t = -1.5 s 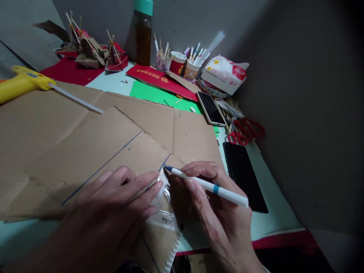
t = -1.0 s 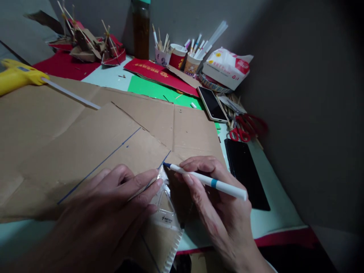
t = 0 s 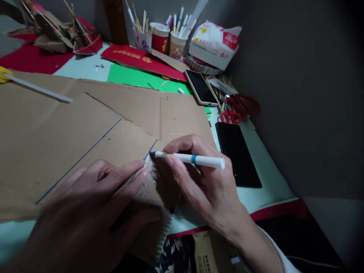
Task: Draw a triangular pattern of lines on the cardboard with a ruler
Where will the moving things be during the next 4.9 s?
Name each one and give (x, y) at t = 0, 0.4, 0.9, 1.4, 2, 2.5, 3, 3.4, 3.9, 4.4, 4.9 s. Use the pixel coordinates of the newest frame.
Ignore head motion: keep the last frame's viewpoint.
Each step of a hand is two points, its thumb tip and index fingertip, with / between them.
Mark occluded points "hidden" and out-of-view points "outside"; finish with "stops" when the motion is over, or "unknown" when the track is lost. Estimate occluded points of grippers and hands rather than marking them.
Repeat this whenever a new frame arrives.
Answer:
white marker pen with blue tip: (187, 159) (187, 161) (202, 178) (231, 217) (246, 242) outside (207, 217) (206, 212) (218, 206) (213, 209) (213, 212)
clear plastic triangle ruler: (149, 187) (148, 188) (148, 187) (150, 189) (151, 186) (154, 188) (151, 199) (147, 204) (157, 211) (152, 215) (152, 212)
cardboard piece with blue lines: (98, 152) (98, 152) (98, 152) (98, 152) (98, 152) (98, 152) (99, 159) (107, 161) (113, 162) (110, 158) (110, 158)
left hand: (159, 205)/(159, 172) (143, 200)/(151, 169) (148, 205)/(151, 174) (144, 204)/(146, 176) (151, 208)/(151, 178) (143, 195)/(149, 170) (115, 202)/(132, 179) (88, 218)/(91, 185) (95, 213)/(114, 185) (103, 219)/(133, 199) (111, 221)/(134, 197)
right hand: (165, 155)/(165, 162) (166, 157)/(165, 166) (176, 173)/(176, 184) (198, 203)/(196, 217) (207, 225)/(208, 240) (229, 248)/(224, 256) (198, 244)/(174, 219) (203, 233)/(174, 204) (211, 212)/(184, 205) (202, 216)/(177, 205) (205, 219)/(178, 205)

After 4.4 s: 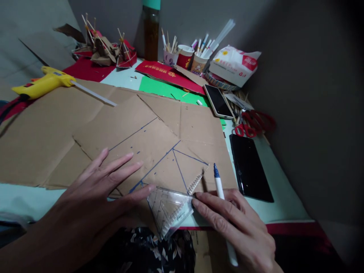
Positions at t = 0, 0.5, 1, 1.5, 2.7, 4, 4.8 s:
white marker pen with blue tip: (224, 211) (224, 213) (224, 211) (223, 215) (222, 214) (182, 163) (189, 190)
right hand: (212, 217)/(192, 201) (215, 220)/(193, 201) (212, 216)/(193, 199) (213, 222)/(192, 201) (200, 232)/(193, 201) (175, 161)/(169, 166) (173, 188)/(164, 190)

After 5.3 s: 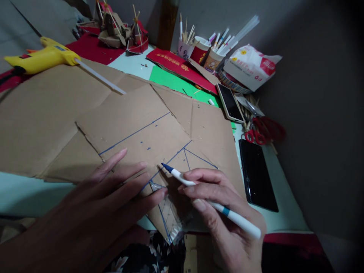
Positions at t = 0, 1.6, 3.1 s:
white marker pen with blue tip: (210, 200) (262, 243) (203, 186)
right hand: (189, 196)/(181, 196) (223, 239)/(221, 223) (178, 181)/(185, 187)

